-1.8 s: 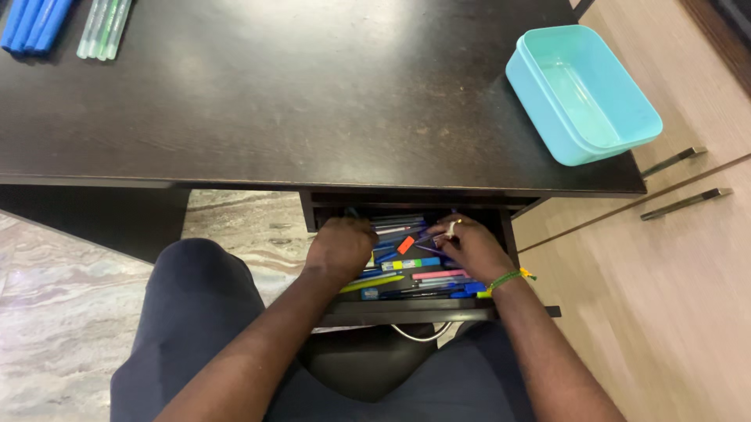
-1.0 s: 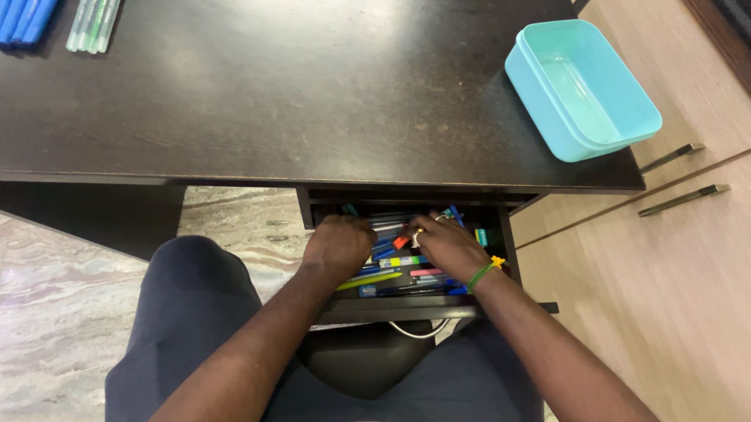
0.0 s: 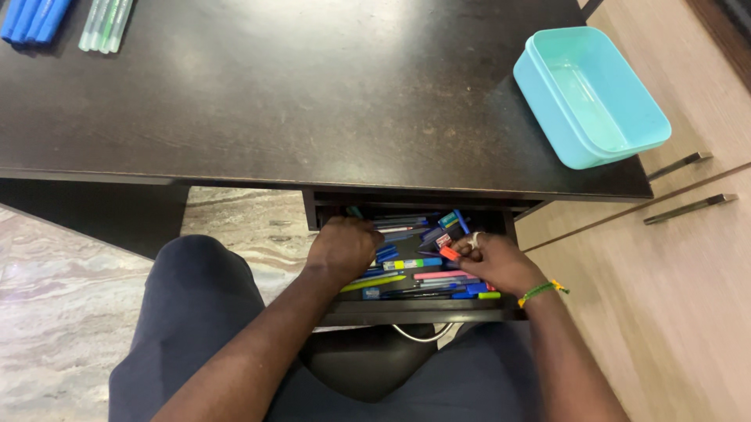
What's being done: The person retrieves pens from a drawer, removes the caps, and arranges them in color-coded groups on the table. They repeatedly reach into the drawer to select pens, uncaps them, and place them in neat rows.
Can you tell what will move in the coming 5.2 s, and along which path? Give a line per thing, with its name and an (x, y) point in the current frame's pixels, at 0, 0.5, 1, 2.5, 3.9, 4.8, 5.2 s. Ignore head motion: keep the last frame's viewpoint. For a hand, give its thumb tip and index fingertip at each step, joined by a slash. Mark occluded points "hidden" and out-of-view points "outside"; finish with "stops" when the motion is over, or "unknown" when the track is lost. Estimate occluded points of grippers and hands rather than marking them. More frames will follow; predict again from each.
left hand: (370, 246)/(372, 245) (367, 247)/(369, 247) (372, 245)/(376, 244) (359, 244)/(365, 243) (362, 239)/(383, 230) (358, 249)/(359, 241) (372, 242)/(378, 240)
right hand: (458, 264)/(455, 251) (466, 269)/(463, 254) (458, 264)/(454, 251) (411, 265)/(397, 250) (444, 239)/(436, 224) (432, 252)/(415, 235) (452, 237)/(437, 217)

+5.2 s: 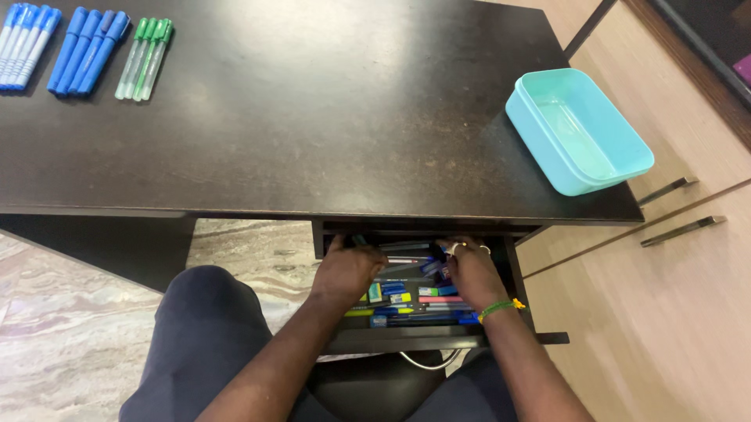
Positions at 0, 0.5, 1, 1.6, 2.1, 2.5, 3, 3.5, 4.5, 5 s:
translucent blue ballpoint pen: hidden hidden hidden hidden hidden (395, 258) (419, 257) (436, 246) (348, 44) (351, 35)
left hand: (377, 266)/(383, 264) (363, 260)/(370, 247) (360, 282)/(379, 266) (375, 302)/(383, 270) (380, 292)/(381, 266) (368, 277)/(379, 269) (390, 281)/(395, 252) (427, 278)/(421, 254) (318, 46)/(315, 37) (314, 37)/(313, 29)
right hand: (454, 260)/(439, 241) (445, 273)/(421, 258) (420, 305)/(409, 270) (447, 272)/(436, 260) (431, 273)/(424, 263) (420, 279)/(420, 272) (432, 269)/(432, 261) (436, 251)/(430, 230) (367, 55)/(365, 45) (378, 47)/(376, 33)

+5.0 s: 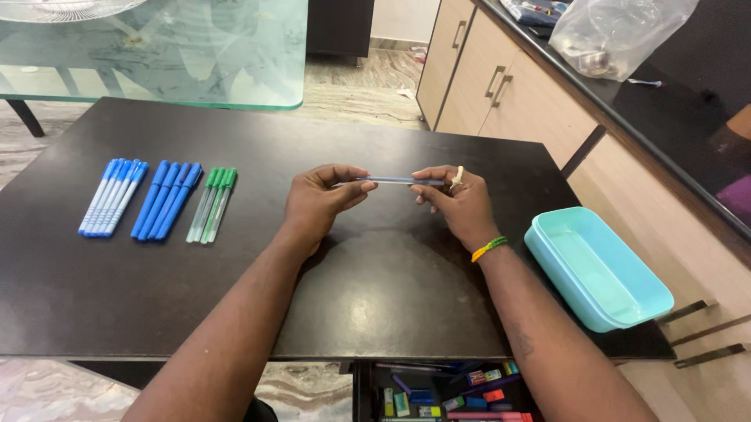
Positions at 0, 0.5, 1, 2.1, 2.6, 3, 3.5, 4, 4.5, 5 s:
translucent blue ballpoint pen: (397, 181) (393, 179) (388, 189) (386, 191) (389, 191) (393, 191) (445, 316) (432, 405) (429, 395) (436, 393)
yellow-green pen: outside outside outside outside outside outside outside outside outside (440, 413)
left hand: (366, 185)/(365, 177) (367, 184)/(369, 174) (379, 198)/(386, 188) (377, 198)/(384, 187) (378, 197)/(387, 186) (381, 199)/(388, 193) (443, 337)/(461, 318) outside/(449, 415) (414, 411)/(431, 395) (413, 406)/(431, 385)
right hand: (419, 188)/(417, 177) (418, 185)/(415, 177) (417, 189)/(414, 182) (414, 191)/(414, 184) (415, 195)/(416, 185) (407, 203)/(409, 196) (457, 353)/(473, 345) (519, 421)/(512, 405) (459, 418)/(458, 412) outside/(467, 407)

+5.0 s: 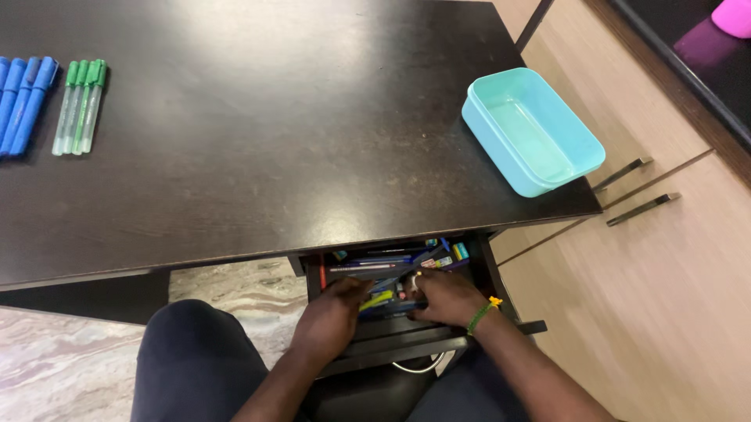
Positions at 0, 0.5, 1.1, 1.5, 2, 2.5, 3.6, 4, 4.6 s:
translucent blue ballpoint pen: (378, 286) (367, 276) (376, 281) (375, 277) (370, 272) (367, 269) (365, 275) stops
pink pen: (423, 299) (421, 297) (429, 302) (414, 299) (392, 312) hidden (399, 291) (379, 290) (394, 325)
yellow-green pen: (374, 301) (339, 271) stops
left hand: (357, 301)/(373, 280) (347, 302)/(366, 269) (355, 299)/(369, 269) (355, 299)/(368, 262) (354, 290)/(355, 256) (349, 291)/(350, 255) (353, 291)/(359, 259) (354, 292)/(361, 259) (353, 294)/(366, 265)
right hand: (412, 317)/(414, 295) (423, 285)/(429, 267) (458, 315)/(434, 260) (437, 307)/(426, 276) (419, 305)/(398, 282) (386, 310)/(384, 295) (417, 308)/(403, 278) (405, 322)/(395, 293) (444, 283)/(434, 275)

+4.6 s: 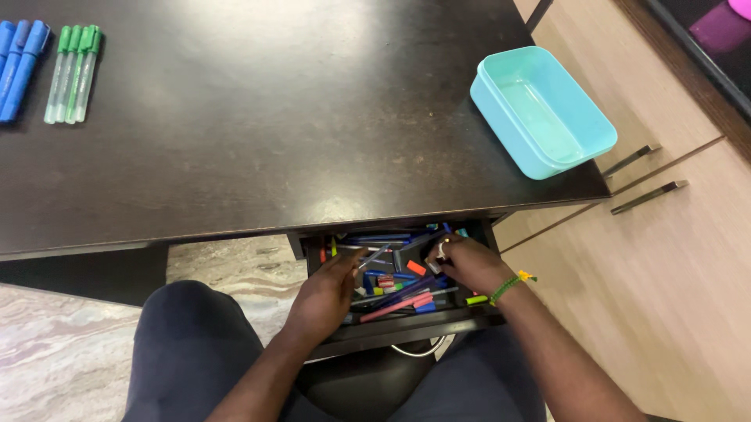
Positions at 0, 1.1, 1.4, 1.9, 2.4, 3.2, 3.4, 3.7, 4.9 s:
translucent blue ballpoint pen: (368, 260) (380, 268) (394, 280) (405, 250) (328, 59) (324, 95) (339, 90) (343, 81) outside
blue pen cap: hidden (403, 270) (421, 259) (458, 225) (362, 25) (319, 20) (310, 21) (307, 18) outside
left hand: (351, 277)/(364, 248) (365, 280)/(371, 264) (367, 297)/(378, 276) (350, 286)/(376, 239) (314, 86)/(327, 74) (322, 60)/(322, 55) (321, 58)/(313, 11) (307, 29)/(322, 15) outside
right hand: (443, 269)/(433, 261) (405, 270)/(395, 262) (428, 259)/(419, 250) (453, 239)/(457, 213) (363, 22)/(364, 6) (320, 28)/(324, 14) (314, 30)/(318, 27) (316, 28)/(321, 25) outside

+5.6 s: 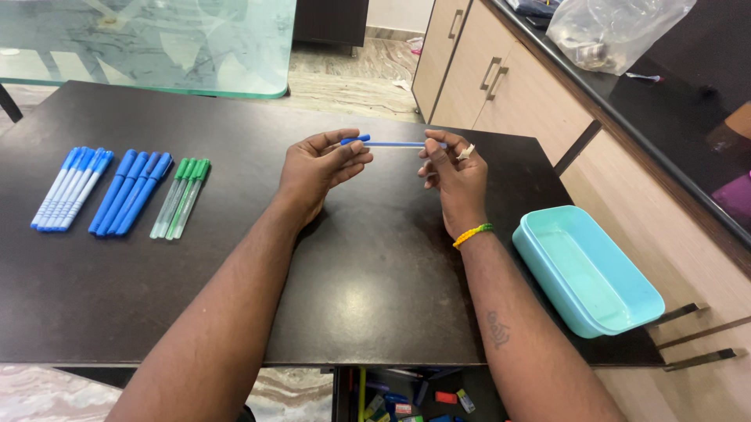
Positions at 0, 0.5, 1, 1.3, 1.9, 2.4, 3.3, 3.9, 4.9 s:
translucent blue ballpoint pen: (397, 144) (405, 146) (422, 140) (425, 139) (416, 143) (408, 148) (397, 154) stops
blue pen cap: (356, 140) (364, 145) (363, 142) (370, 142) (361, 148) (366, 153) (360, 155) stops
left hand: (355, 143)/(356, 133) (363, 150)/(366, 141) (360, 148)/(365, 139) (360, 149)/(366, 140) (366, 157)/(360, 134) (372, 163)/(370, 148) (367, 162)/(369, 152) (368, 164)/(369, 157) (369, 167)/(370, 159)
right hand: (430, 140)/(427, 136) (441, 136)/(429, 140) (457, 131)/(445, 138) (461, 131)/(448, 138) (454, 131)/(442, 140) (444, 135)/(434, 144) (428, 146)/(424, 154) (423, 149)/(422, 158) (423, 150)/(422, 157)

